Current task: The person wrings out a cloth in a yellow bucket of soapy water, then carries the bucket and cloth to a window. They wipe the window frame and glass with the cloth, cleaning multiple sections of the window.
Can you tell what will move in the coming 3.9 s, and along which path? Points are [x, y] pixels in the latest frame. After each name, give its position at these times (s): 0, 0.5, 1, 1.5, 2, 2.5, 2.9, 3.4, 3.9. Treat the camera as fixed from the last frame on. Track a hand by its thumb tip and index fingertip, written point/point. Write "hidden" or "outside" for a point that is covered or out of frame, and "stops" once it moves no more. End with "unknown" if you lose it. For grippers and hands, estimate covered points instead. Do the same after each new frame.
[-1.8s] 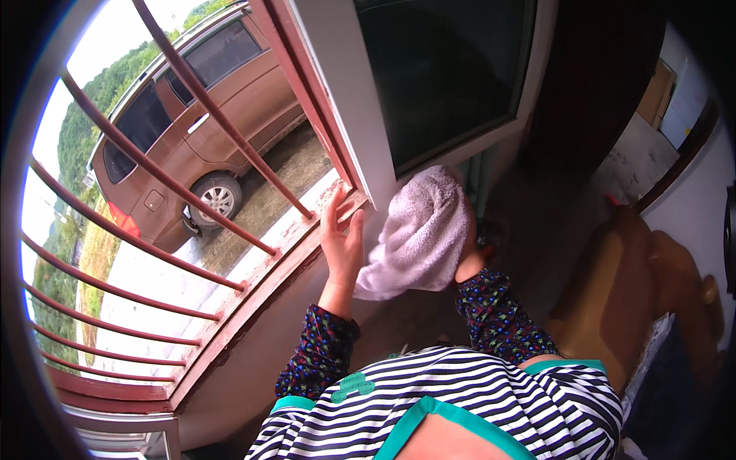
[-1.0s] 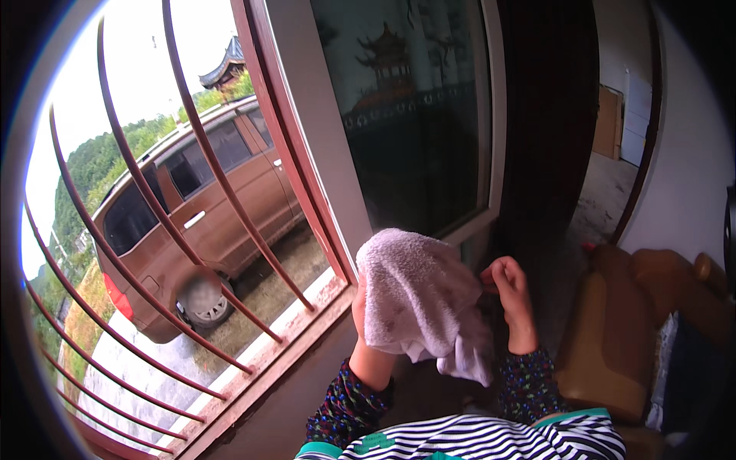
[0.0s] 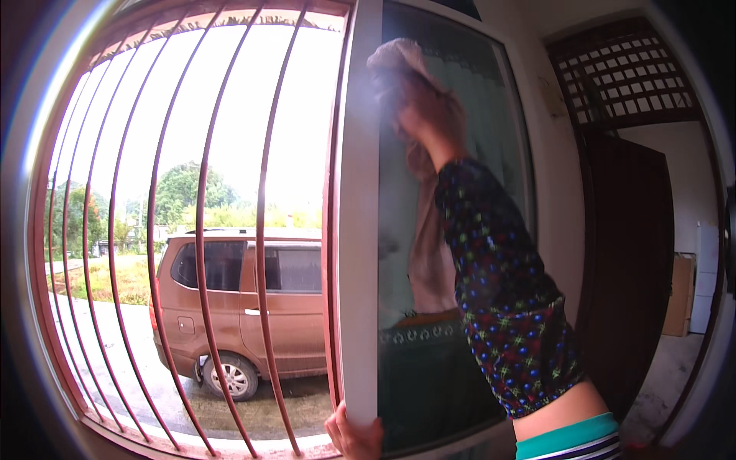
pale pink cloth: [416, 103] [515, 152] [450, 381] [472, 126] [440, 382] [460, 147] [496, 380] [469, 234] [453, 394]
left hand: [381, 419]/[344, 404] [375, 431]/[337, 419] [370, 427]/[331, 411] [376, 427]/[338, 412] [367, 426]/[336, 407] [370, 427]/[336, 410] [371, 419]/[339, 401] [370, 420]/[336, 402] [376, 408]/[344, 386]
right hand: [396, 91]/[390, 71] [499, 111]/[498, 101] [437, 379]/[430, 353] [457, 99]/[455, 75] [433, 389]/[422, 366] [462, 85]/[462, 73] [480, 388]/[485, 375] [452, 135]/[442, 105] [434, 392]/[429, 377]

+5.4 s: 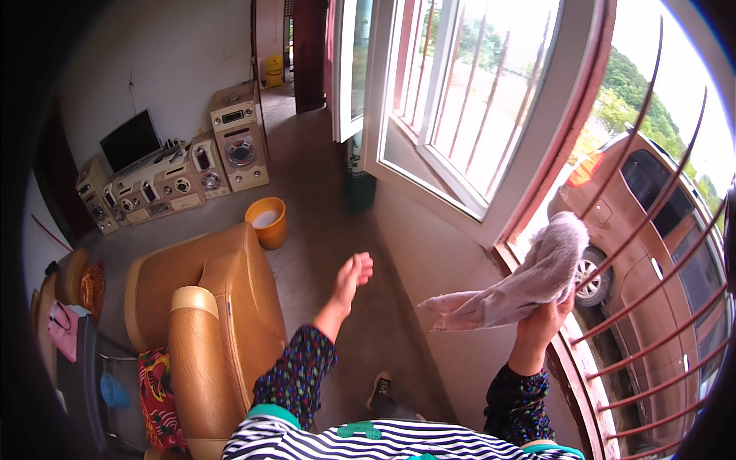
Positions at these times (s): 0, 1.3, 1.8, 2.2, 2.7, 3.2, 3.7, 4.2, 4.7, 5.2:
pale pink cloth: [535, 274] [561, 47] [462, 130] [552, 25] [478, 189] [539, 45] [448, 170] outside outside outside
white-framed glass window sash: [466, 98] [481, 72] [479, 62] [484, 62] [481, 61] [480, 64] [484, 58] [482, 42] [489, 25] [497, 30]
left hand: [355, 256]/[367, 256] [359, 127]/[369, 135] [356, 131]/[367, 135] [355, 131]/[366, 137] [357, 127]/[364, 132] [354, 131]/[367, 135] [361, 127]/[367, 132] [357, 143]/[359, 146] [362, 144]/[361, 146] [362, 134]/[364, 142]
right hand: [548, 282]/[557, 259] outside [463, 141]/[452, 130] outside [461, 185]/[474, 170] outside [441, 167]/[444, 151] outside outside outside

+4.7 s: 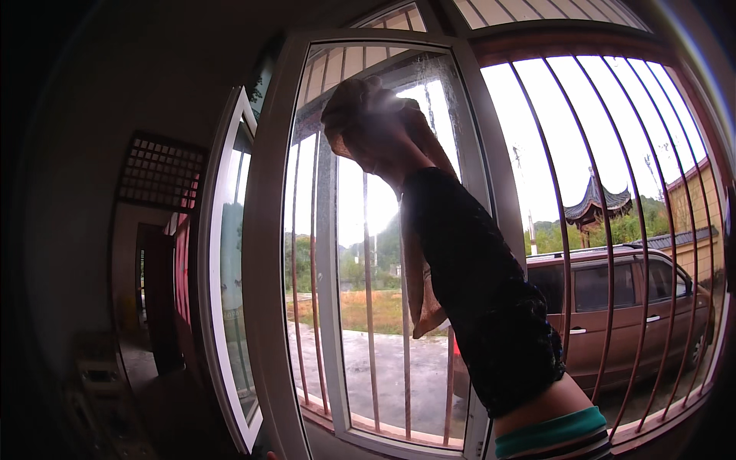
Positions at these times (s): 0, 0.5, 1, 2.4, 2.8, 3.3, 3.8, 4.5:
pale pink cloth: [379, 127] [446, 161] [318, 167] [308, 238] outside [395, 280] [371, 393] outside
white-framed glass window sash: [374, 259] [389, 262] [378, 275] [383, 297] [395, 314] [384, 320] [386, 383] [380, 402]
left hand: [274, 455]/[270, 453] [271, 448]/[273, 451] [273, 450]/[276, 452] [273, 449]/[293, 449] [272, 446]/[291, 447] [258, 444]/[279, 441] [266, 436]/[288, 433] [271, 439]/[295, 444]
right hand: [360, 127]/[357, 124] [405, 116]/[406, 120] [307, 161]/[298, 147] [289, 254]/[279, 230] outside/[326, 456] [376, 295]/[366, 262] unknown

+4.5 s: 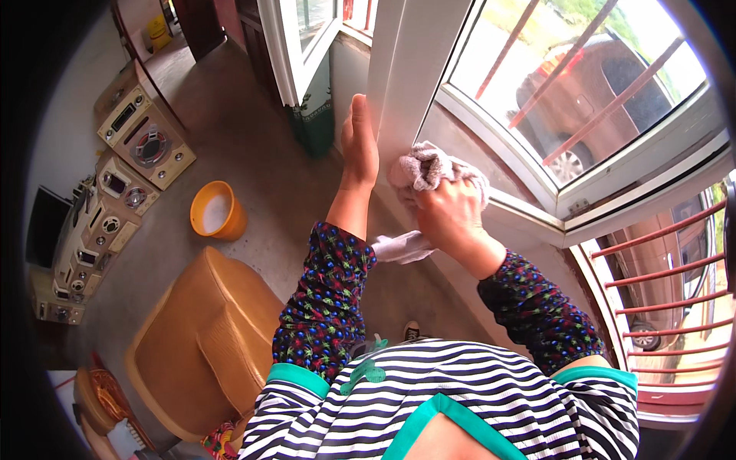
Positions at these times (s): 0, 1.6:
pale pink cloth: [435, 178] [522, 262]
left hand: [353, 98]/[384, 107] [332, 148]/[345, 119]
right hand: [425, 206]/[423, 193] [543, 256]/[550, 245]

